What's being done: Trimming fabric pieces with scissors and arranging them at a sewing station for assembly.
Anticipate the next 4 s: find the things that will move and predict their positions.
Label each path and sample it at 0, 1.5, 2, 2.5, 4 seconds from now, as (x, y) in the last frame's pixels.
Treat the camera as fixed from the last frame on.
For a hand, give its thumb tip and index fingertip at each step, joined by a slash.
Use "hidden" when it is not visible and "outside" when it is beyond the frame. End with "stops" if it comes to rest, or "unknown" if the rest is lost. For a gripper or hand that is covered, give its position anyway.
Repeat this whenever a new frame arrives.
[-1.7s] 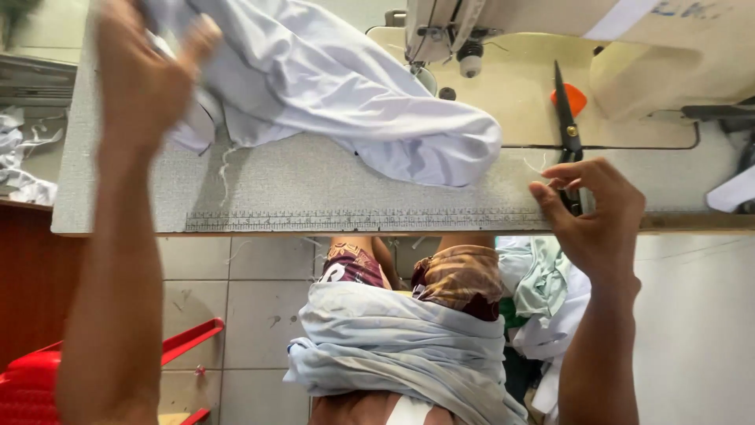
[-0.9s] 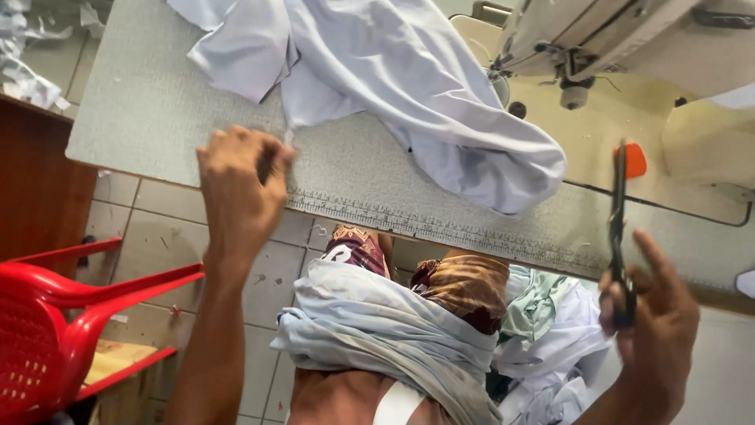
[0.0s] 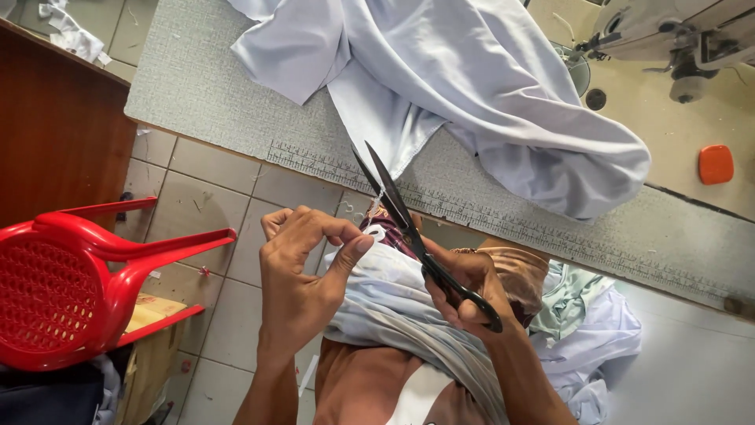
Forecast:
black tailor's scissors: (419, 246) (552, 306) (546, 288) (523, 268) (531, 295)
large white shirt body: (472, 94) outside outside (498, 22) (476, 40)
maroon striped sleeve piece, white inside: hidden hidden (475, 199) (470, 226) (321, 31)
navy striped sleeve piece, white inside: hidden hidden (414, 72) (414, 72) (368, 95)
left hand: (370, 240)/(355, 248) outside (481, 216)/(581, 123) (482, 245)/(570, 173) (358, 26)/(332, 2)
right hand: (464, 314)/(421, 243) (534, 367)/(541, 294) (544, 360)/(530, 279) (515, 341)/(513, 264) (511, 350)/(514, 278)

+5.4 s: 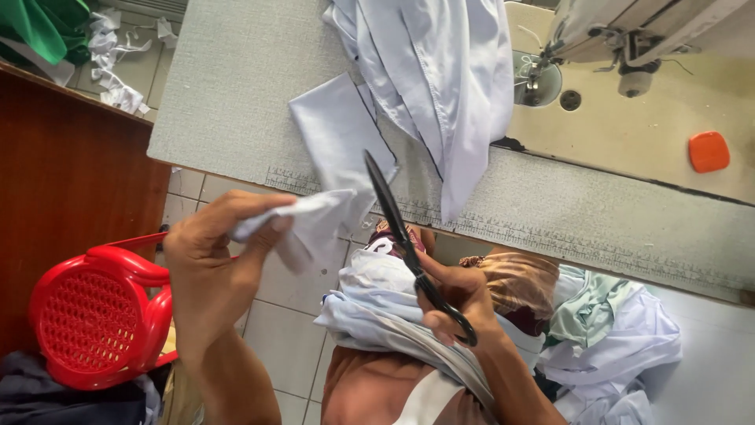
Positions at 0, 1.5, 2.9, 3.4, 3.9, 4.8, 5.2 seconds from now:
black tailor's scissors: (415, 257) (707, 161) stops
maroon striped sleeve piece, white inside: (301, 224) (546, 231) (533, 254) (533, 245) outside outside outside
navy striped sleeve piece, white inside: (340, 136) (340, 136) (340, 136) (340, 136) (343, 136) (510, 253) (528, 262)
left hand: (287, 216)/(286, 199) (480, 207)/(499, 176) (496, 235)/(478, 266) (479, 182)/(500, 172) (405, 206)/(375, 162) (477, 183)/(488, 179) (524, 245)/(509, 258)
right hand: (428, 325)/(418, 254) (592, 238)/(569, 225) (534, 277)/(545, 274) (563, 278)/(550, 276) outside (507, 293)/(550, 300) (542, 255)/(541, 280)

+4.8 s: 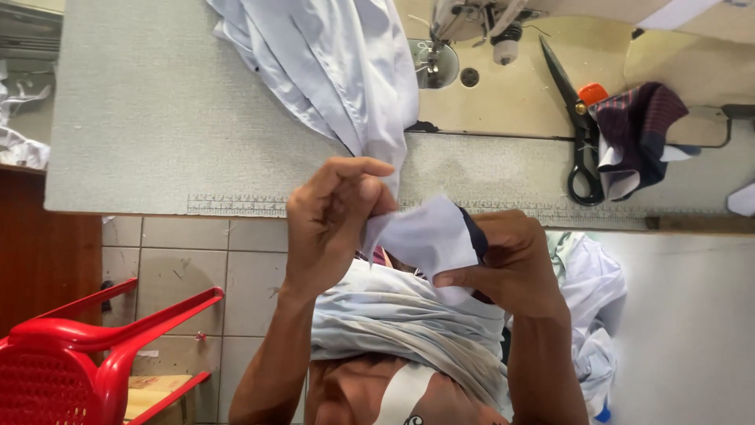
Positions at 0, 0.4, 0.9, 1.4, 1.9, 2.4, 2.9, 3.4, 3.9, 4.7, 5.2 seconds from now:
black tailor's scissors: (582, 120) (582, 120) (582, 120) (582, 120) (582, 120) (582, 120) (582, 120) (582, 120) (582, 120) (557, 124) (536, 134)
large white shirt body: (336, 65) (336, 65) (336, 65) (336, 65) (336, 65) (336, 65) (315, 41) (277, 77) (250, 103) (278, 89) (287, 79)
navy striped sleeve piece, white inside: (427, 242) (454, 244) (460, 252) (433, 250) (509, 240) (689, 157) stops
left hand: (373, 184)/(386, 177) (442, 231)/(433, 246) (404, 254)/(417, 246) (382, 319)/(443, 210) (425, 258)/(436, 242) (332, 162)/(342, 154) outside/(195, 24) unknown
right hand: (431, 281)/(472, 279) (463, 236)/(468, 260) (489, 215)/(472, 203) (508, 204)/(477, 195) (585, 231)/(607, 210) (610, 189)/(603, 194) (610, 159)/(615, 154) (566, 187)/(584, 167) (578, 176)/(581, 151) (554, 182)/(562, 166) (534, 191)/(549, 139)

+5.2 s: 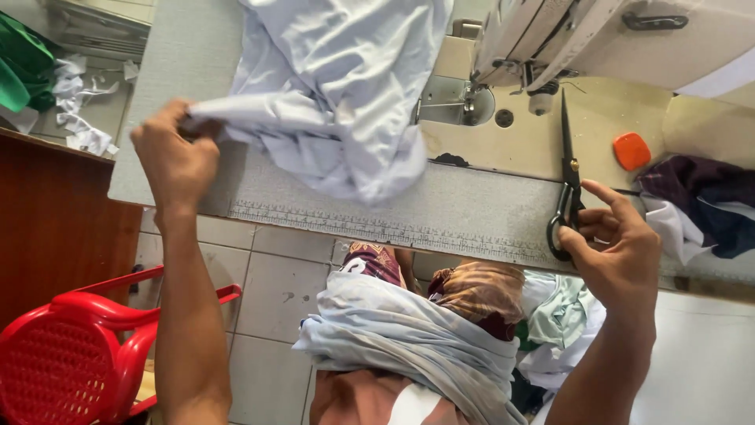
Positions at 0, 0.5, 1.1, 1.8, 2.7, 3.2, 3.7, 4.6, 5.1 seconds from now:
black tailor's scissors: (571, 177) (571, 181) (565, 209) (411, 293) (389, 306) (350, 300) (389, 293) (445, 290) (452, 288)
large white shirt body: (336, 100) (315, 69) (331, 88) (327, 118) (329, 133) (322, 142) (321, 131) (281, 95) (312, 87)
left hand: (204, 134)/(210, 112) (272, 19)/outside (376, 197)/(374, 161) (343, 211)/(339, 219) (304, 236)/(303, 246) (280, 251)/(281, 262) (277, 184)/(273, 174) (238, 190)/(223, 185) (365, 181)/(373, 145)
right hand: (564, 232)/(584, 182) (565, 232)/(577, 187) (545, 257)/(575, 203) (457, 357)/(417, 298) (431, 360)/(401, 311) (394, 356)/(367, 303) (421, 356)/(402, 293) (467, 354)/(454, 288) (468, 359)/(459, 289)

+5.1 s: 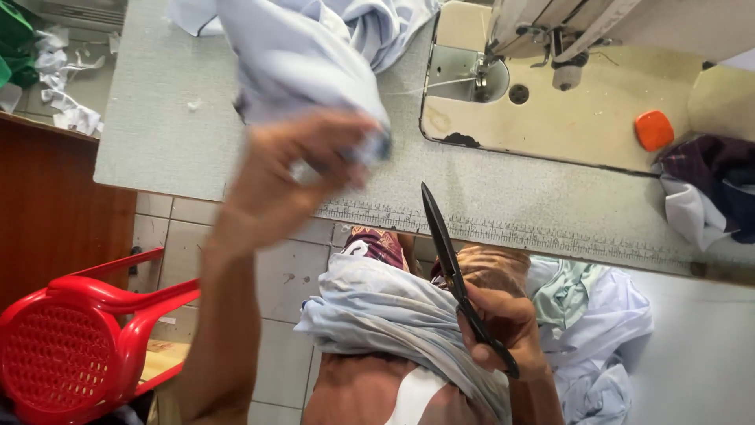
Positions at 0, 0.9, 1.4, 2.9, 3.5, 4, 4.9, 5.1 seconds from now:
black tailor's scissors: (460, 286) (435, 287) (453, 291) (459, 285) (445, 300) (429, 292) (686, 161) (683, 164)
large white shirt body: (307, 65) (344, 111) (326, 127) (340, 129) (346, 133) (348, 135) (358, 159) (369, 207)
left hand: (367, 170)/(375, 132) (396, 260)/(421, 197) (328, 267)/(330, 244) (365, 229)/(357, 206) (384, 238)/(383, 174) (394, 265)/(404, 196) (419, 87)/(409, 86) (573, 106)/(562, 110)
right hand: (475, 356)/(466, 283) (453, 344)/(437, 281) (461, 347)/(455, 288) (469, 350)/(462, 283) (468, 360)/(449, 298) (447, 350)/(435, 291) (666, 213)/(701, 178) (658, 204)/(705, 171)

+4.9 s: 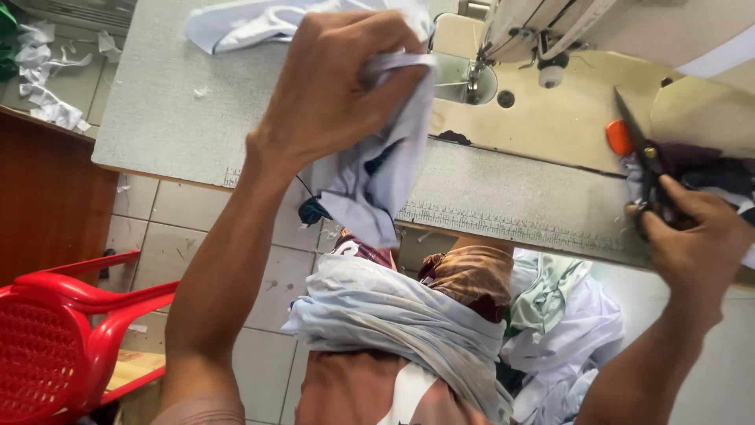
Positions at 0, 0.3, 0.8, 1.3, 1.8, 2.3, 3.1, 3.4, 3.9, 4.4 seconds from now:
large white shirt body: (366, 130) (376, 172) (503, 148) (280, 221) (267, 73) (300, 48) (310, 55) (319, 46) (334, 51) (251, 77)
left hand: (427, 62)/(418, 61) (562, 79)/(553, 80) unknown
right hand: (635, 207)/(665, 175) (630, 191)/(668, 160) outside (544, 370)/(512, 352) (420, 176)/(424, 187) (385, 173)/(391, 183) (407, 146)/(415, 139) (409, 148)/(424, 115) (435, 114)/(429, 97) (245, 107)/(238, 90)

